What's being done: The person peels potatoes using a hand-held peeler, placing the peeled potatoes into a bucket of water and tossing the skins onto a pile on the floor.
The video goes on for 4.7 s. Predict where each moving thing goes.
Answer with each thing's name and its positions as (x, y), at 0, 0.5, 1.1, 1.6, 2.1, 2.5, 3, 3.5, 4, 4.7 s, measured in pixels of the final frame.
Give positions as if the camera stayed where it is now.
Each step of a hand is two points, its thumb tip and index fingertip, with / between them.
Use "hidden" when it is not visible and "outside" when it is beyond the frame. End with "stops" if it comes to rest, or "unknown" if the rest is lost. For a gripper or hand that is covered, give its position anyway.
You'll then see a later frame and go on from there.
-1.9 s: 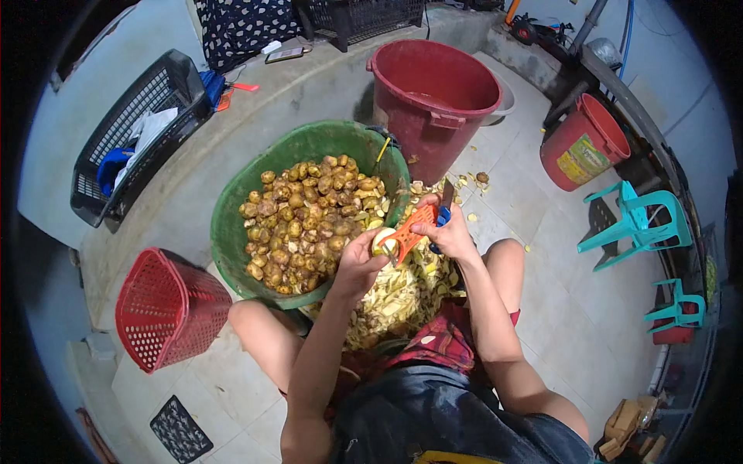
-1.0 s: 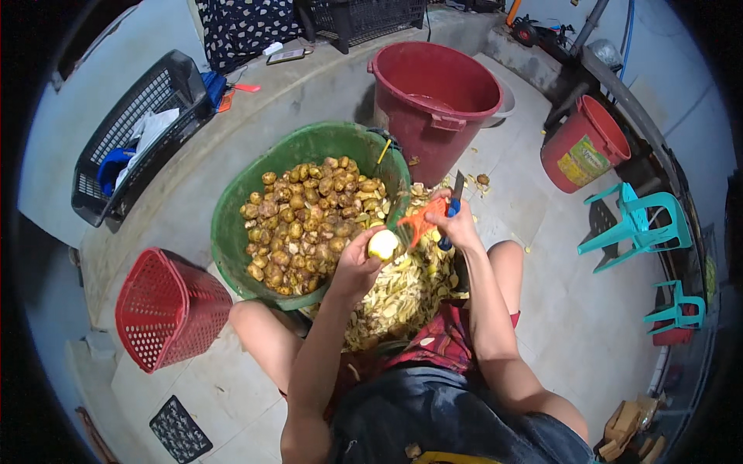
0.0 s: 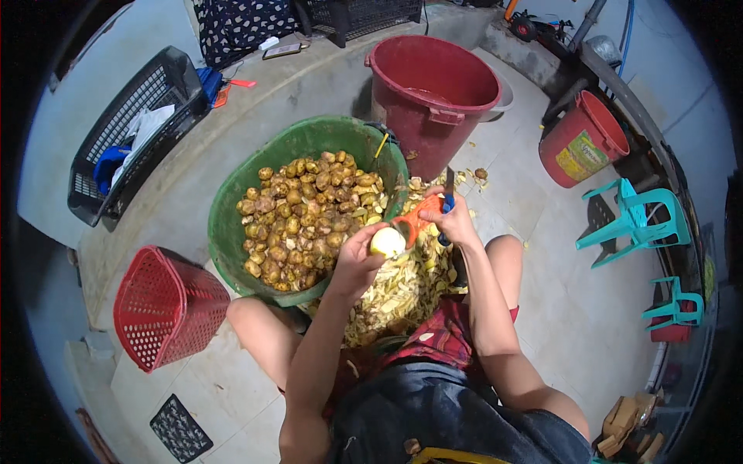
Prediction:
potato: (388, 242) (387, 241) (386, 243) (388, 245) (388, 245) (383, 244) (379, 237) (366, 225) (386, 252) (383, 246)
left hand: (386, 259)/(386, 225) (383, 256)/(384, 226) (384, 258)/(388, 228) (386, 260)/(386, 228) (384, 259)/(385, 228) (377, 257)/(386, 228) (371, 247)/(382, 221) (357, 234)/(365, 214) (392, 264)/(387, 236) (387, 256)/(384, 234)

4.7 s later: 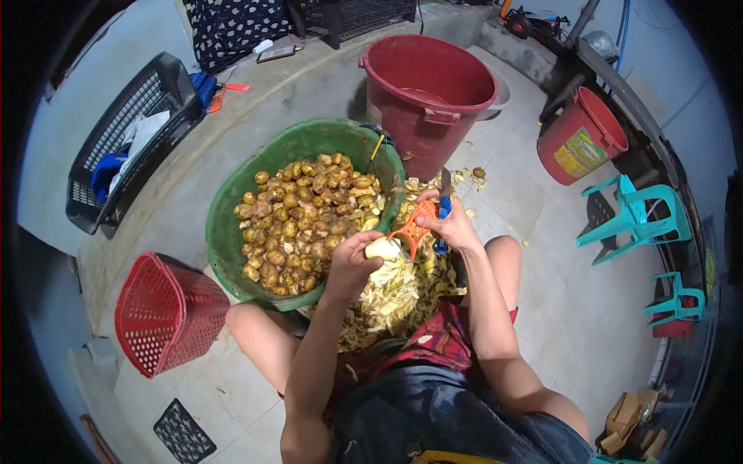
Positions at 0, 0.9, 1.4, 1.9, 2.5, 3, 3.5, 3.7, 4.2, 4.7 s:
orange peeler: (416, 225) (426, 211) (385, 260) (375, 265) (373, 265) (380, 262) (393, 245) (391, 246) (386, 277) (396, 282)
blue-handled knife: (445, 204) (461, 198) (406, 237) (391, 245) (392, 242) (394, 240) (400, 236) (400, 237) (406, 242) (412, 242)
potato: (382, 249) (379, 249) (358, 237) (357, 233) (360, 234) (357, 235) (363, 248) (357, 251) (359, 258) (360, 258)
left hand: (386, 260)/(382, 237) (370, 257)/(373, 236) (358, 243)/(352, 217) (363, 242)/(350, 222) (364, 245)/(350, 224) (353, 247)/(350, 221) (371, 247)/(370, 236) (375, 248)/(372, 244) (378, 251)/(373, 247) (383, 257)/(381, 249)
right hand: (414, 221)/(420, 205) (428, 205)/(438, 191) (388, 249)/(396, 228) (376, 253)/(381, 232) (376, 252)/(384, 232) (382, 250)/(389, 233) (406, 237)/(403, 215) (404, 237)/(403, 215) (380, 254)/(380, 250) (389, 253)/(385, 250)

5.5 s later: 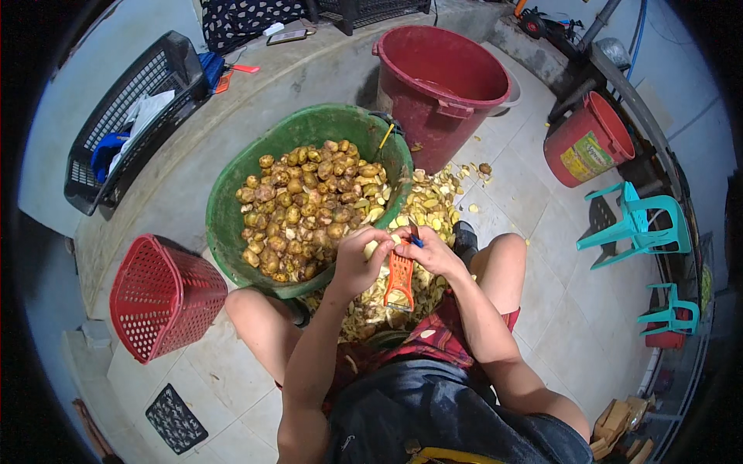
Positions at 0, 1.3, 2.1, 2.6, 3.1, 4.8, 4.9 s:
orange peeler: (399, 277) (413, 274) (414, 261) (434, 252) (456, 246) (414, 260) (411, 261)
blue-handled knife: (416, 238) (417, 234) (424, 229) (444, 222) (474, 220) (419, 231) (417, 232)
potato: (371, 248) (376, 262) (380, 267) (384, 257) (425, 147) hidden hidden
left hand: (390, 242)/(387, 240) (389, 238)/(391, 239) (392, 254)/(390, 258) (388, 245)/(394, 249) (408, 140)/(424, 146) (324, 206)/(331, 209) (325, 208)/(332, 207)
right hand: (395, 249)/(391, 245) (401, 241)/(397, 254) (413, 234)/(420, 236) (435, 228)/(445, 231) (464, 220)/(469, 222) (413, 239)/(423, 234) (410, 241)/(420, 236)

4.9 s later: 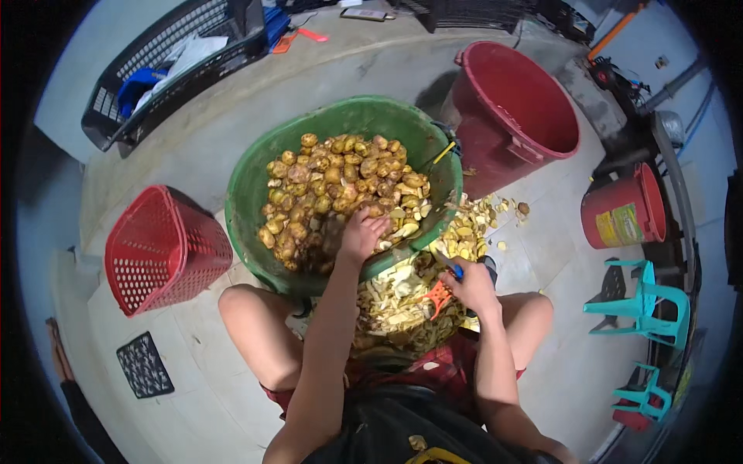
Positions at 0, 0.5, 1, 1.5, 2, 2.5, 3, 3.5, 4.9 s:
orange peeler: (439, 295) (427, 282) (431, 286) (445, 299) (455, 302) (447, 303) (425, 278) (440, 279) (411, 283)
blue-handled knife: (454, 268) (453, 263) (453, 261) (460, 268) (473, 277) (457, 277) (436, 256) (460, 256) (425, 270)
potato: (371, 211) (438, 250) (426, 267) (397, 315) (383, 338) stops
potato: hidden hidden hidden hidden hidden (382, 218) (417, 244) (413, 254) (413, 259)
left hand: (365, 210)/(371, 209) (438, 262)/(434, 231) (414, 286)/(418, 249) (407, 300)/(400, 294) (392, 246)/(387, 242) (380, 228)/(375, 208) (429, 258)/(421, 231) (417, 274)/(416, 242) (417, 272)/(411, 245)
right hand: (445, 275)/(455, 272) (438, 267)/(448, 256) (439, 268)/(446, 259) (458, 285)/(465, 279) (463, 290)/(475, 278) (453, 291)/(459, 280) (438, 266)/(444, 262) (453, 266)/(463, 263) (427, 275)/(431, 260)

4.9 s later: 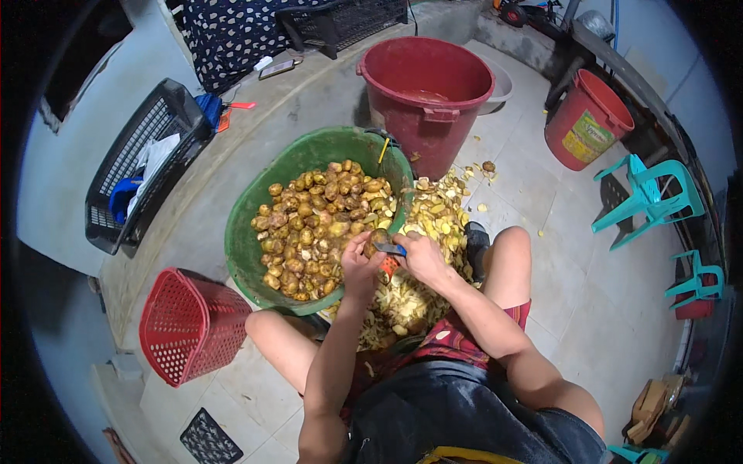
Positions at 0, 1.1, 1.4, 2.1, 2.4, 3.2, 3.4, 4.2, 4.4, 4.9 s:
blue-handled knife: (395, 248) (407, 240) (411, 240) (398, 247) (403, 243) (400, 246) (403, 245) (399, 247) stops
left hand: (384, 251)/(372, 232) (354, 237)/(371, 226) (350, 236)/(363, 224) (383, 250)/(372, 228) (388, 254)/(375, 229) (384, 253)/(370, 228) (385, 256)/(373, 229) (379, 250)/(365, 227) stops

